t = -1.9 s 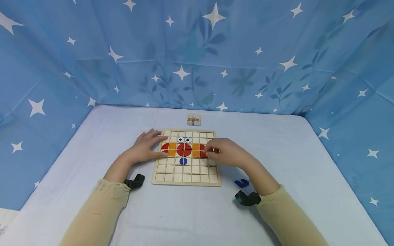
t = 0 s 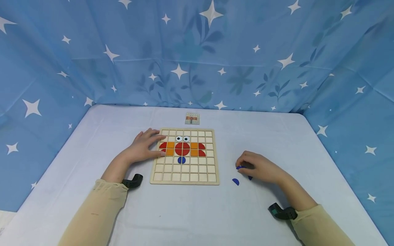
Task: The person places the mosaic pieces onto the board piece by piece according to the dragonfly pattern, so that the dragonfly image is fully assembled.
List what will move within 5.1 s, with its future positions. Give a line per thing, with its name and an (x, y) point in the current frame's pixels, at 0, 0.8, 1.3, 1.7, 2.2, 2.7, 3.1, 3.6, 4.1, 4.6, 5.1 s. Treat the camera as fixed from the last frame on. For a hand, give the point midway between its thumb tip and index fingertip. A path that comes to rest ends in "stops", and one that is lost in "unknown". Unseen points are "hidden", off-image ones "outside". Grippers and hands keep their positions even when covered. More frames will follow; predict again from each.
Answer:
blue semicircle mosaic piece: (239, 167) (240, 165) (240, 166) (240, 166) (239, 169) (239, 168) (236, 164) (207, 158) (185, 162) (184, 167) (183, 168)
right hand: (241, 171) (242, 168) (250, 162) (245, 168) (243, 170) (242, 171) (239, 167) (208, 160) (187, 165) (185, 170) (187, 167)

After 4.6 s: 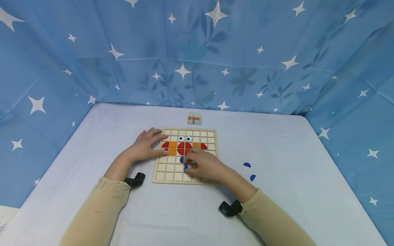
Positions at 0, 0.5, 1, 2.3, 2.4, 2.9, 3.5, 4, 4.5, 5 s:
blue semicircle mosaic piece: hidden hidden hidden (235, 174) (234, 173) (231, 171) (229, 168) (229, 168) (225, 164) (202, 160)
right hand: (187, 169) (189, 167) (192, 165) (237, 173) (237, 172) (236, 171) (232, 169) (233, 171) (229, 166) (206, 162)

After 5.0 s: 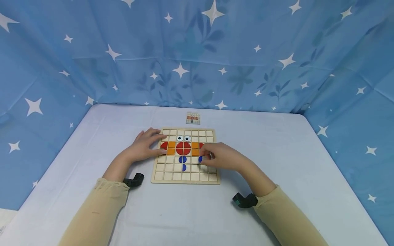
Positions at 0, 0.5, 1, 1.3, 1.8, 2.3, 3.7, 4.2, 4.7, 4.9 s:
blue semicircle mosaic piece: (201, 159) (180, 166) stops
blue semicircle mosaic piece: (251, 176) (251, 176) (251, 176) (251, 176) (251, 176) (251, 176) (250, 176) (249, 173) (246, 172) (240, 170)
right hand: (204, 162) (183, 169) (182, 169) (180, 170) (181, 170) (192, 162) (256, 173) (254, 176) (251, 175) (245, 172)

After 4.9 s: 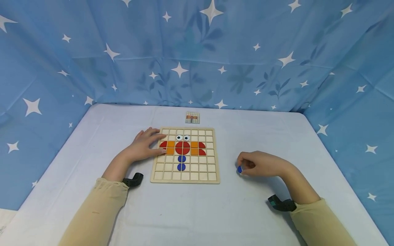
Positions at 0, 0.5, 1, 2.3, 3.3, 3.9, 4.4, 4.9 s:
blue semicircle mosaic piece: (239, 169) (207, 164) (184, 167) (179, 175) stops
right hand: (244, 172) (211, 167) (188, 169) (180, 178) (227, 153) (245, 160) (244, 161) (240, 159)

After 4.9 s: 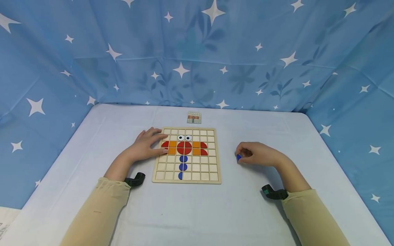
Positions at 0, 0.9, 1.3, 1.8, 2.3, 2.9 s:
blue semicircle mosaic piece: (238, 157) (197, 165) (186, 170) (185, 174) stops
right hand: (241, 159) (199, 167) (189, 173) (187, 177) (189, 176) (185, 159)

